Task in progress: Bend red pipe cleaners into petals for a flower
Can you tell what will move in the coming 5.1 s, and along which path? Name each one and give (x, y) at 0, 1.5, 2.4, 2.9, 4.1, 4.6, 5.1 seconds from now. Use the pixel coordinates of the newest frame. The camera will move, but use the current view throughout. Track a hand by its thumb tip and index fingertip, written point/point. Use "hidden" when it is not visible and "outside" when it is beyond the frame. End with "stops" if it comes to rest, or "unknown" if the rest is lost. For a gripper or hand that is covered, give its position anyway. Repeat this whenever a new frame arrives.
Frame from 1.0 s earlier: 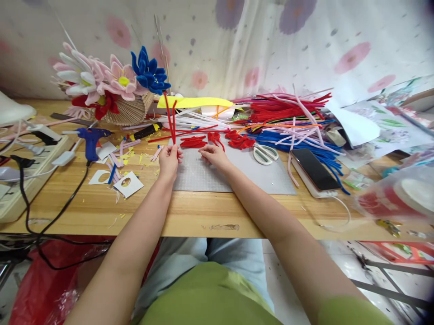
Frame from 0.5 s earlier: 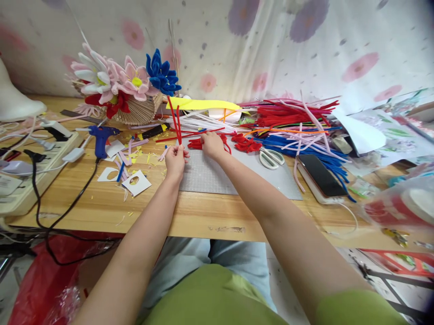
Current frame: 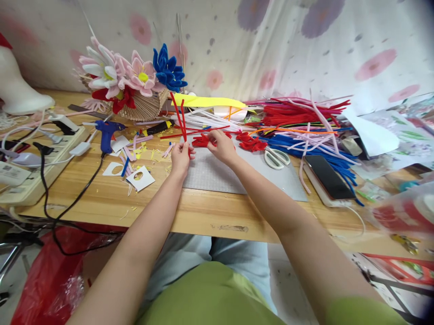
long red pipe cleaners: (182, 122) (218, 132) (215, 139) (221, 144) (215, 138) (216, 142) (222, 144)
bunch of short red pipe cleaner pieces: (206, 141) (220, 153) (228, 152) (231, 150) (232, 150) (229, 150) (221, 154)
left hand: (187, 142)/(188, 145) (207, 146)/(205, 155) (206, 147)/(205, 157) (207, 152)/(206, 161) (202, 148)/(202, 157) (205, 149)/(204, 159) (210, 154)/(208, 161)
right hand: (210, 143)/(206, 140) (222, 141)/(224, 146) (231, 140)/(232, 143) (234, 138)/(236, 142) (239, 139)/(239, 143) (233, 138)/(233, 142) (221, 142)/(223, 146)

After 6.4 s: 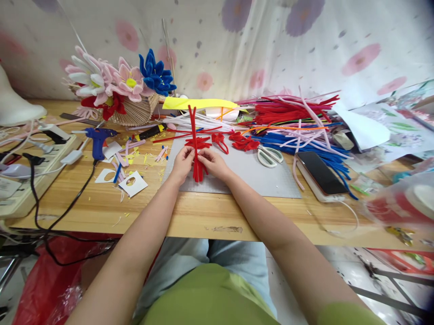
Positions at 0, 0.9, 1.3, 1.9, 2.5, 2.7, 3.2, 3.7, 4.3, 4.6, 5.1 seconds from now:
long red pipe cleaners: (195, 140) (193, 140) (191, 139) (185, 143) (186, 139) (186, 140) (186, 138) (181, 137) (178, 142) stops
bunch of short red pipe cleaner pieces: (198, 168) (199, 167) (197, 167) (200, 163) (206, 161) (205, 161) (201, 164) (196, 163) (203, 161) (202, 156) (200, 156)
left hand: (196, 151)/(194, 152) (202, 158)/(196, 155) (201, 157)/(197, 155) (199, 157)/(197, 153) (204, 158)/(199, 153) (203, 156)/(198, 152) (200, 153)/(193, 153) (195, 149)/(188, 148) (200, 152)/(195, 149) (197, 149)/(194, 150) (196, 148)/(192, 150)
right hand: (197, 157)/(199, 158) (200, 159)/(198, 159) (200, 160)/(197, 159) (199, 158)/(201, 157) (203, 153)/(207, 154) (201, 154)/(204, 156) (199, 155)/(201, 159) (194, 158)/(199, 161) (197, 159)/(202, 156) (197, 155)/(200, 162) (197, 156)/(201, 163)

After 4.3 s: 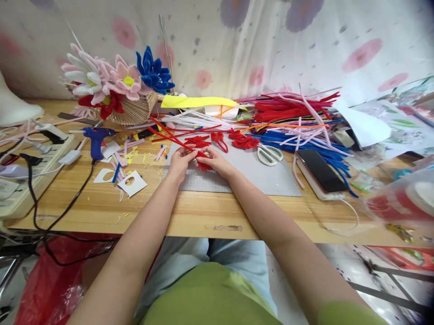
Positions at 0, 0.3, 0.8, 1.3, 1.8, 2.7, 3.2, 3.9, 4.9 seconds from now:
long red pipe cleaners: (177, 141) (176, 142) (175, 143) (176, 139) (178, 139) (181, 136) (181, 138) (182, 129) (173, 145)
bunch of short red pipe cleaner pieces: (202, 160) (202, 155) (199, 155) (202, 158) (201, 161) (200, 162) (199, 162) (196, 158) (190, 160)
left hand: (200, 151)/(195, 148) (196, 148)/(194, 149) (195, 147)/(191, 149) (198, 150)/(194, 151) (201, 149)/(197, 153) (199, 146)/(195, 153) (198, 146)/(193, 155) (197, 145)/(198, 149) (168, 139)/(172, 138)
right hand: (196, 158)/(201, 155) (196, 154)/(199, 161) (196, 155)/(201, 162) (200, 150)/(199, 159) (197, 153)/(200, 160) (194, 158)/(198, 158) (195, 159)/(202, 159) (193, 158)/(195, 160) (187, 157)/(191, 167)

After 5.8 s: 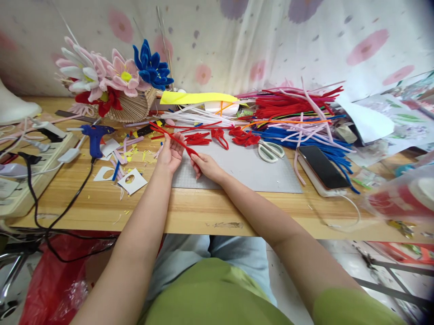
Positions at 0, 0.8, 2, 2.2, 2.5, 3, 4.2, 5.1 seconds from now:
long red pipe cleaners: (176, 139) (179, 132) (192, 131) (205, 140) (213, 142) (212, 146) (211, 140) (212, 136)
bunch of short red pipe cleaner pieces: (193, 155) (195, 157) (195, 160) (199, 166) (199, 165) (201, 167) (200, 166) (201, 160)
left hand: (170, 133)/(177, 135) (193, 145)/(190, 151) (203, 149)/(199, 150) (210, 157)/(204, 159) (208, 156)/(207, 155) (211, 160)/(210, 161) (205, 154)/(207, 157) (209, 152)/(204, 154)
right hand: (188, 153)/(192, 164) (196, 149)/(199, 153) (196, 155)/(205, 155) (206, 144)/(209, 146) (205, 147)/(208, 145) (206, 147)/(209, 148) (208, 153)/(204, 149) (202, 147)/(207, 150)

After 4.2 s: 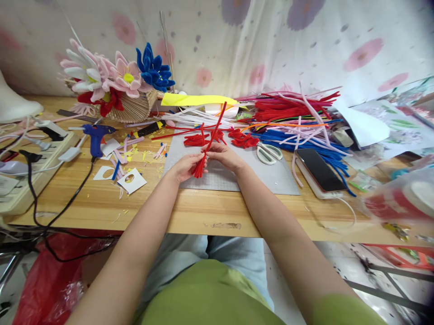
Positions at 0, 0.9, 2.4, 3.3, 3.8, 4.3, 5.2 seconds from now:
long red pipe cleaners: (210, 142) (211, 138) (208, 137) (194, 134) (194, 133) (221, 154) (212, 158)
bunch of short red pipe cleaner pieces: (199, 167) (200, 161) (203, 163) (196, 157) (198, 158) (215, 155) (208, 151)
left hand: (205, 155)/(207, 158) (208, 154)/(204, 155) (209, 154)/(206, 156) (199, 146)/(195, 146) (197, 142)/(199, 144) (195, 147)/(198, 146) (208, 162)/(203, 159)
right hand: (207, 154)/(204, 151) (202, 149)/(207, 151) (205, 149)/(207, 151) (199, 149)/(201, 151) (197, 148)/(200, 150) (215, 147)/(216, 146) (204, 147)/(207, 146)

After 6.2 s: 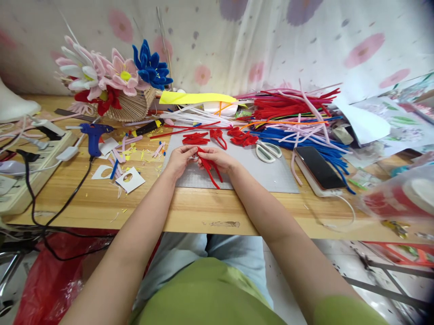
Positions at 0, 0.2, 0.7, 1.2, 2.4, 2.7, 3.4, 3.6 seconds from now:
long red pipe cleaners: (208, 167) (212, 164) (213, 163) (214, 162) (210, 160) (198, 164) (193, 164) (189, 164)
bunch of short red pipe cleaner pieces: (204, 160) (205, 156) (205, 156) (205, 156) (202, 154) (199, 157) (195, 156) (191, 156)
left hand: (200, 148)/(198, 147) (201, 149)/(201, 145) (203, 150)/(199, 152) (200, 152)/(198, 157) (198, 146)/(193, 153) (199, 146)/(197, 150) (198, 141)/(200, 148) (193, 140)/(193, 146)
right hand: (196, 154)/(197, 154) (197, 154)/(198, 156) (197, 153)/(197, 159) (198, 150)/(202, 159) (199, 152)/(200, 157) (197, 155)/(198, 160) (188, 161)/(191, 168) (191, 162)/(191, 166)

